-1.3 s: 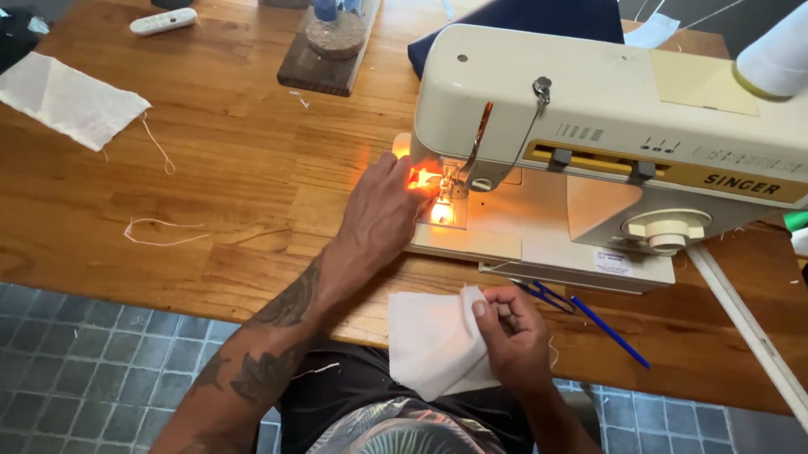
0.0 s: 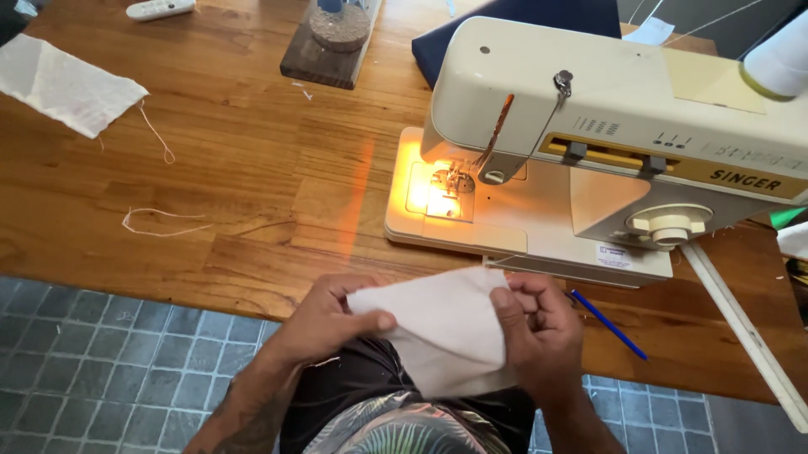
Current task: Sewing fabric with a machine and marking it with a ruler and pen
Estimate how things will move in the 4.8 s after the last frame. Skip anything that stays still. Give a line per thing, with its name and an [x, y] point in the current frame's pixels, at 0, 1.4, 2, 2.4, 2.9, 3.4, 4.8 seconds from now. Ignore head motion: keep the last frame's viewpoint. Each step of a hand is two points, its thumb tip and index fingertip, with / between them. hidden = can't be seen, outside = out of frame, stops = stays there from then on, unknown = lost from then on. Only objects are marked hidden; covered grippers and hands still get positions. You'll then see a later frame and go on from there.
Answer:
long white fabric piece: [438, 330] [436, 314] [389, 306] [367, 306] [416, 308] stops
white triangular ruler: [746, 335] [746, 335] [746, 335] [746, 335] [726, 294] hidden [447, 219]
left hand: [394, 319]/[390, 311] [308, 282]/[317, 270] [312, 227]/[309, 232] [371, 287]/[340, 248] [439, 378]/[428, 309] [382, 310]/[376, 301] [374, 288]/[375, 278]
right hand: [497, 297]/[502, 289] [554, 323]/[559, 303] [512, 373]/[511, 391] [617, 328]/[612, 329] [753, 326]/[742, 332] unknown

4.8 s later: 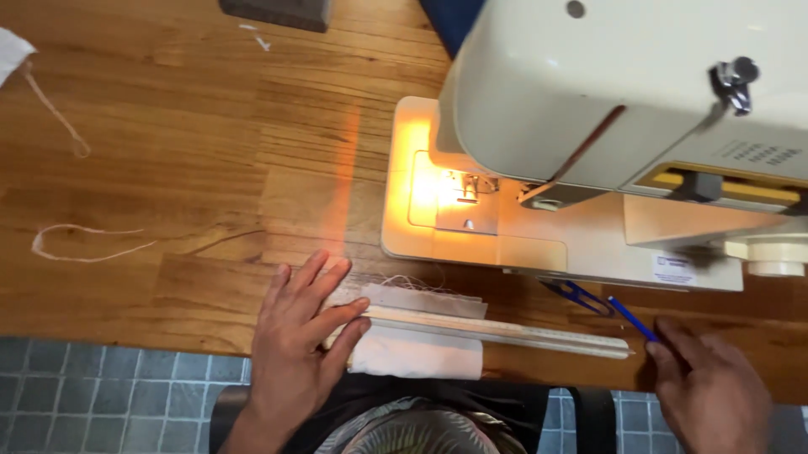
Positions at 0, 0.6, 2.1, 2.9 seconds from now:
white triangular ruler: [480, 330] [482, 340] [509, 342] [508, 345]
blue pen: [638, 324] [561, 348] [554, 331] [554, 331]
right hand: [656, 344]/[662, 323] [529, 345]/[522, 327] [501, 323]/[501, 320] [501, 321]/[504, 321]

